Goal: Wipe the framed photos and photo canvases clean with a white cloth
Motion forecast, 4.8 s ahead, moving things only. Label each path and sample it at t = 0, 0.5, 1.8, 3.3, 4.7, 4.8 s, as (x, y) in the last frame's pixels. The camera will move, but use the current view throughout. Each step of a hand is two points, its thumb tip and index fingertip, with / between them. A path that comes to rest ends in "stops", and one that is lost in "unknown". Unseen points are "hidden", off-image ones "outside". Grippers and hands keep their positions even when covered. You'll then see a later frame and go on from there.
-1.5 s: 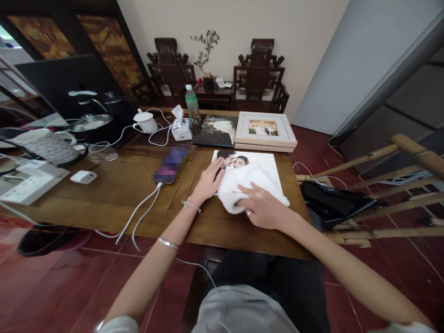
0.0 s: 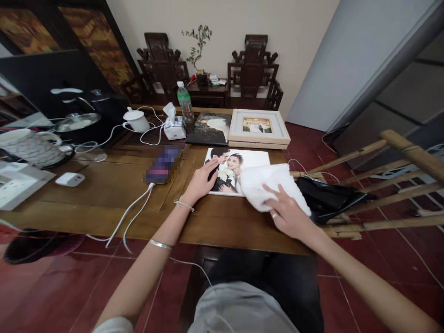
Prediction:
white cloth: (272, 187) (259, 155) (251, 151) (241, 162) (240, 185) (248, 183)
right hand: (275, 209)/(260, 205) (263, 163)/(250, 161) (251, 158)/(239, 155) (237, 179)/(228, 177) (241, 206)/(227, 210) (252, 202)/(240, 207)

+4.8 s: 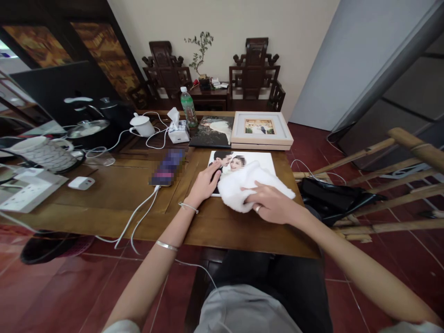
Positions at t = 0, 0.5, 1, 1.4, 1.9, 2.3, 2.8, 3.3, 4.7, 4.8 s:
white cloth: (250, 185) (241, 153) (250, 152) (271, 179) (268, 164) (267, 162) (268, 178) (264, 154) (259, 187) (258, 201)
right hand: (255, 204)/(243, 209) (236, 162)/(226, 164) (250, 160)/(240, 161) (268, 201)/(260, 200) (267, 175)/(256, 173) (268, 178)/(256, 175) (271, 194)/(258, 193) (264, 162)/(254, 162) (254, 211)/(243, 209) (255, 226)/(243, 225)

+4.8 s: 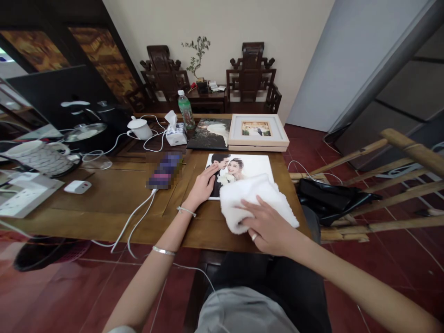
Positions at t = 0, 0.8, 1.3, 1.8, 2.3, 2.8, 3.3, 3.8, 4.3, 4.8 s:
white cloth: (255, 202) (249, 159) (250, 192) (238, 164) (253, 191) (231, 155) (255, 156) (270, 194) (259, 163) (257, 189)
left hand: (216, 175)/(223, 168) (216, 175)/(223, 167) (216, 175)/(223, 167) (211, 169)/(217, 160) (219, 174)/(222, 165) stops
right hand: (253, 227)/(240, 226) (243, 170)/(233, 169) (250, 213)/(238, 214) (227, 180)/(220, 176) (252, 212)/(241, 213) (229, 170)/(215, 161) (258, 170)/(242, 166) (280, 218)/(261, 222) (258, 181)/(241, 177) (256, 209)/(238, 207)

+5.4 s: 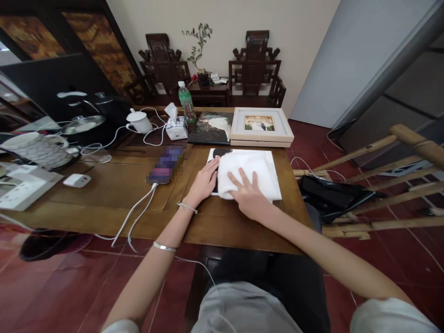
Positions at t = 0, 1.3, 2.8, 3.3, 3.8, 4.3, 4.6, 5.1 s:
white cloth: (245, 175) (262, 186) (274, 193) (264, 150) (276, 200) (252, 152) (252, 157) (248, 183)
right hand: (237, 196)/(228, 193) (264, 207)/(246, 206) (280, 218)/(260, 217) (266, 162)/(250, 159) (282, 225)/(260, 224) (245, 167)/(236, 167) (247, 173)/(234, 170) (245, 201)/(227, 198)

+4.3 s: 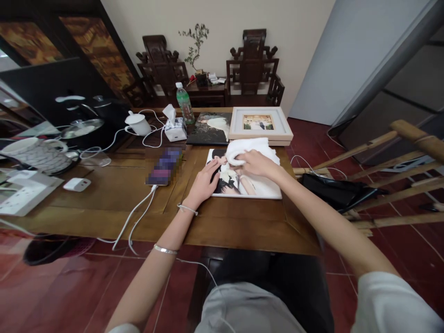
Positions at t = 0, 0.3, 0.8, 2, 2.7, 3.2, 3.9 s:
white cloth: (251, 152) (251, 157) (248, 183) (263, 172) (242, 193) (250, 153) (270, 159)
right hand: (244, 166)/(236, 166) (247, 173)/(233, 170) (245, 201)/(227, 198) (260, 186)/(245, 182) (245, 211)/(230, 217) (243, 166)/(231, 163) (271, 175)/(255, 170)

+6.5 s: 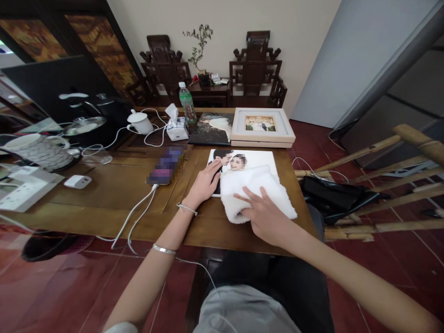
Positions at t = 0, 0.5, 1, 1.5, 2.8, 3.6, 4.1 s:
white cloth: (255, 192) (248, 153) (253, 201) (251, 162) (248, 152) (268, 181) (247, 169)
right hand: (256, 217)/(238, 216) (241, 165)/(230, 162) (255, 223)/(236, 223) (245, 175)/(231, 171) (243, 163)/(231, 159) (272, 202)/(251, 198) (245, 190)/(230, 187)

